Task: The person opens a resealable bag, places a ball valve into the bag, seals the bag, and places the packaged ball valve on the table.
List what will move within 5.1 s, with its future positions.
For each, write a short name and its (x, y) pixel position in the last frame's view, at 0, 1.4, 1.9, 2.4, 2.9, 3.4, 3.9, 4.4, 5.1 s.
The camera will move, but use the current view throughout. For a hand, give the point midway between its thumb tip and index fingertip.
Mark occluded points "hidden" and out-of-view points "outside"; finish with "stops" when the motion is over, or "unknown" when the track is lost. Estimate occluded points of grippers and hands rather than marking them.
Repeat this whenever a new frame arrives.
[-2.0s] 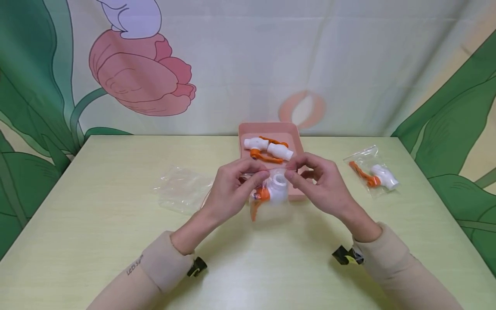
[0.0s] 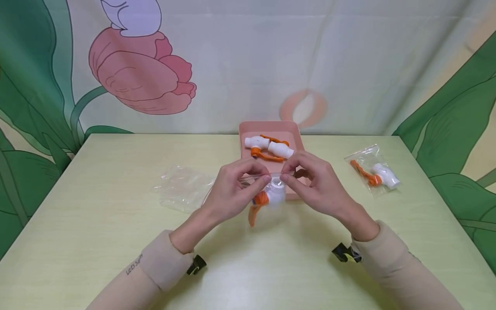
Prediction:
white and orange ball valve in clear bag: (268, 196) (270, 197) (273, 193) (267, 199) (267, 195) (264, 196) (265, 190) (268, 185) (271, 184)
left hand: (262, 177) (265, 179) (259, 174) (257, 176) (257, 177) (256, 177) (255, 172) stops
right hand: (273, 175) (269, 180) (272, 177) (268, 181) (270, 180) (273, 175) (278, 166) (263, 175) (260, 176)

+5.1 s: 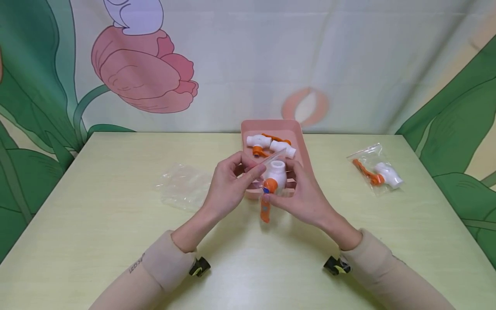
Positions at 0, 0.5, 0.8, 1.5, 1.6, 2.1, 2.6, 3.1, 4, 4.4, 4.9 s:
white and orange ball valve in clear bag: (273, 183) (278, 182) (282, 182) (309, 177) (315, 175) (335, 176) (345, 178) (348, 179) (352, 168) stops
white and orange ball valve in clear bag: (378, 172) (378, 172) (378, 172) (378, 172) (378, 172) (378, 172) (378, 172) (378, 172) (388, 163) stops
clear resealable bag with red strip: (187, 186) (187, 186) (187, 186) (187, 186) (187, 186) (187, 186) (187, 186) (187, 186) (187, 186) (187, 186) (198, 191)
left hand: (255, 168) (259, 168) (260, 169) (253, 169) (250, 170) (243, 175) (239, 183) (231, 185) (225, 190) (215, 186) (211, 187)
right hand: (262, 175) (268, 176) (270, 177) (297, 171) (302, 170) (320, 170) (329, 174) (332, 174) (334, 165) (336, 163) (335, 161)

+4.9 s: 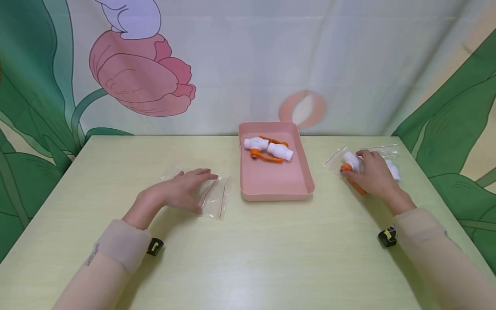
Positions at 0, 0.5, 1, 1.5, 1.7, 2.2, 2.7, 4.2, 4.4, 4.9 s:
clear resealable bag with red strip: (194, 193) (194, 193) (194, 193) (193, 192) (194, 192) (194, 190) (198, 188) (242, 198) (246, 201) (251, 204)
left hand: (208, 189) (209, 188) (210, 186) (206, 188) (207, 188) (208, 186) (212, 185) (248, 192) (251, 194) (257, 194)
right hand: (333, 162) (329, 159) (318, 157) (311, 159) (309, 160) (305, 164) (299, 166) (260, 196) (257, 198) (256, 195)

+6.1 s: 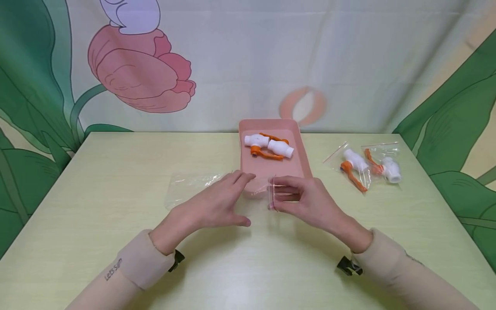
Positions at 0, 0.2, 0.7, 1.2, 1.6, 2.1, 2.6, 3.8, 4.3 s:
right hand: (263, 191) (263, 192) (264, 191) (268, 188) (274, 172) (273, 160) (273, 153) stops

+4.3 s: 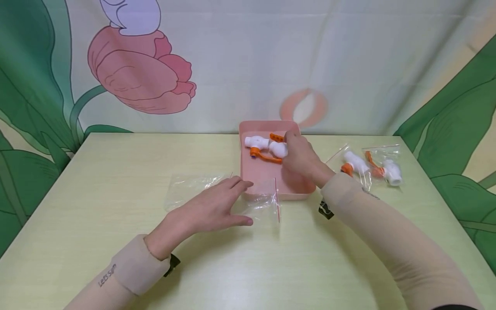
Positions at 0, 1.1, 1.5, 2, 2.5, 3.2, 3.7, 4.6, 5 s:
clear resealable bag with red strip: (254, 203) (253, 201) (251, 198) (247, 190) (241, 184) (237, 180) (242, 182) (248, 187) (249, 190)
white ball valve with orange handle: (280, 147) (286, 141) (292, 143) (297, 149) (299, 156) (292, 168) (287, 173) (282, 177) (276, 182)
left hand: (246, 198) (244, 195) (243, 193) (240, 187) (234, 181) (231, 177) (235, 179) (241, 185) (243, 186)
right hand: (274, 151) (284, 142) (290, 145) (296, 151) (299, 158) (294, 168) (290, 172) (284, 177) (281, 181)

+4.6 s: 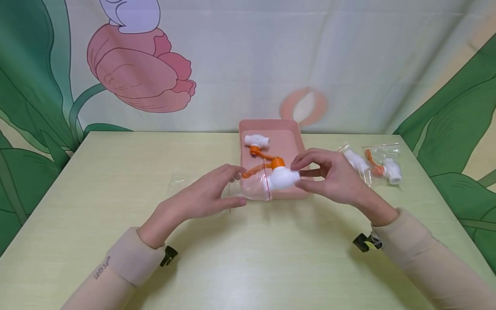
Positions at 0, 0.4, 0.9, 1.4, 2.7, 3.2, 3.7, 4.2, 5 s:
clear resealable bag with red strip: (248, 186) (249, 189) (249, 191) (247, 193) (252, 192) (254, 193) (255, 195) (255, 209) (254, 202)
white ball valve with orange handle: (281, 176) (276, 180) (272, 184) (267, 188) (258, 191) (257, 192) (258, 194) (261, 201) (262, 198)
left hand: (241, 183) (243, 185) (250, 187) (250, 186) (261, 183) (259, 184) (258, 182) (247, 173) (244, 173)
right hand: (284, 176) (280, 179) (275, 183) (272, 186) (262, 185) (259, 186) (260, 183) (260, 182) (266, 180)

